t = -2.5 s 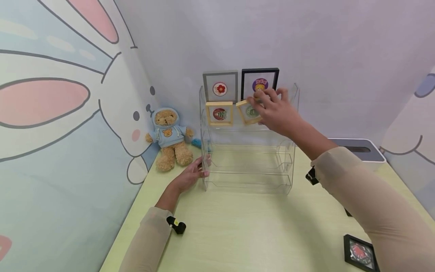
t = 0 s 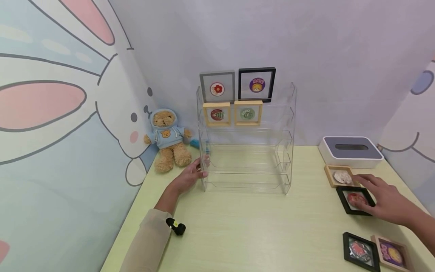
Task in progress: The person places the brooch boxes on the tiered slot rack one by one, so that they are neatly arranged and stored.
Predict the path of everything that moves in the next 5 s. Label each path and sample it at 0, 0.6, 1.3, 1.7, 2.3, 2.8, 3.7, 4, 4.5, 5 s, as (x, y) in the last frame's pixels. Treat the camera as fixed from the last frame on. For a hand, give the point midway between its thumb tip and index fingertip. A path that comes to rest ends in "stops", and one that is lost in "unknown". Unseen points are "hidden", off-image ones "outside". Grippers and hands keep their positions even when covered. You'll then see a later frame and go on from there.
black frame box with red and yellow brooch: (356, 201) (358, 201) (357, 204) (352, 197) (344, 175) (332, 160) (280, 139) (262, 132) (234, 130) (220, 133)
right hand: (356, 191) (358, 204) (362, 207) (358, 201) (347, 179) (342, 162) (286, 140) (266, 134) (237, 129) (223, 133)

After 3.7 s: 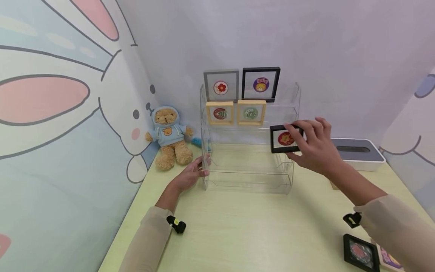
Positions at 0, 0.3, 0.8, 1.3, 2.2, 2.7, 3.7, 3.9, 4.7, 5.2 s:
black frame box with red and yellow brooch: (286, 139) (267, 132) (238, 129) (223, 132) (223, 133) (223, 136) stops
right hand: (289, 140) (269, 133) (240, 128) (226, 132) (225, 135) (227, 136) (254, 140) (266, 141) (318, 151) (343, 166)

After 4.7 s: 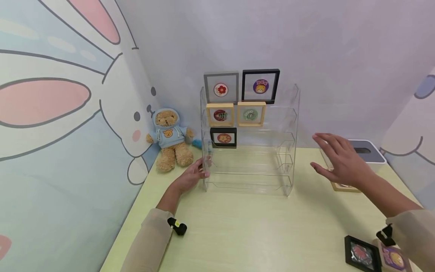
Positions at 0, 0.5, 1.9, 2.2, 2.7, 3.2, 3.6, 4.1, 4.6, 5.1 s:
wooden frame box with white brooch: (345, 187) (345, 187) (345, 182) (344, 184) (345, 182) (342, 171) (340, 161) (330, 149) (312, 141) (287, 135)
right hand: (318, 152) (343, 167) (349, 185) (351, 188) (352, 186) (346, 177) (347, 164) (338, 153) (320, 143) (294, 136)

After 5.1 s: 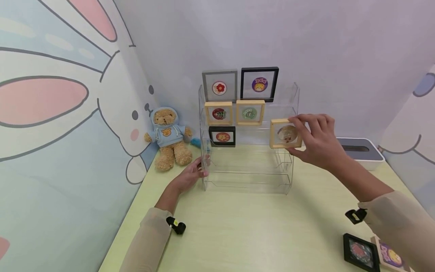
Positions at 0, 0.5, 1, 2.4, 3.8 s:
wooden frame box with white brooch: (286, 134) (263, 130) (253, 132) (249, 136) (249, 136)
right hand: (293, 135) (268, 131) (257, 132) (259, 136) (342, 192)

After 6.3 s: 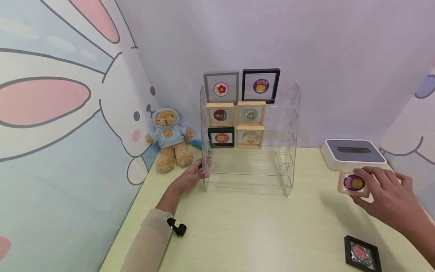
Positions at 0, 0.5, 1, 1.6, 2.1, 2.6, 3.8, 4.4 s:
pale pink box with purple brooch: (353, 183) (334, 168) (299, 158) (257, 153) (233, 155) (221, 157) (219, 161) (219, 162)
right hand: (361, 187) (341, 169) (303, 157) (259, 154) (236, 157) (223, 158) (222, 162) (225, 165)

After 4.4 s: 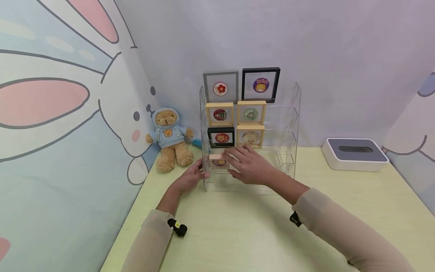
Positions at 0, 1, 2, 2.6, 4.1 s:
black frame box with red and black brooch: (362, 258) (362, 258) (362, 258) (368, 257) (359, 211)
right hand: (225, 165) (287, 178) (352, 232) (364, 255) (356, 215)

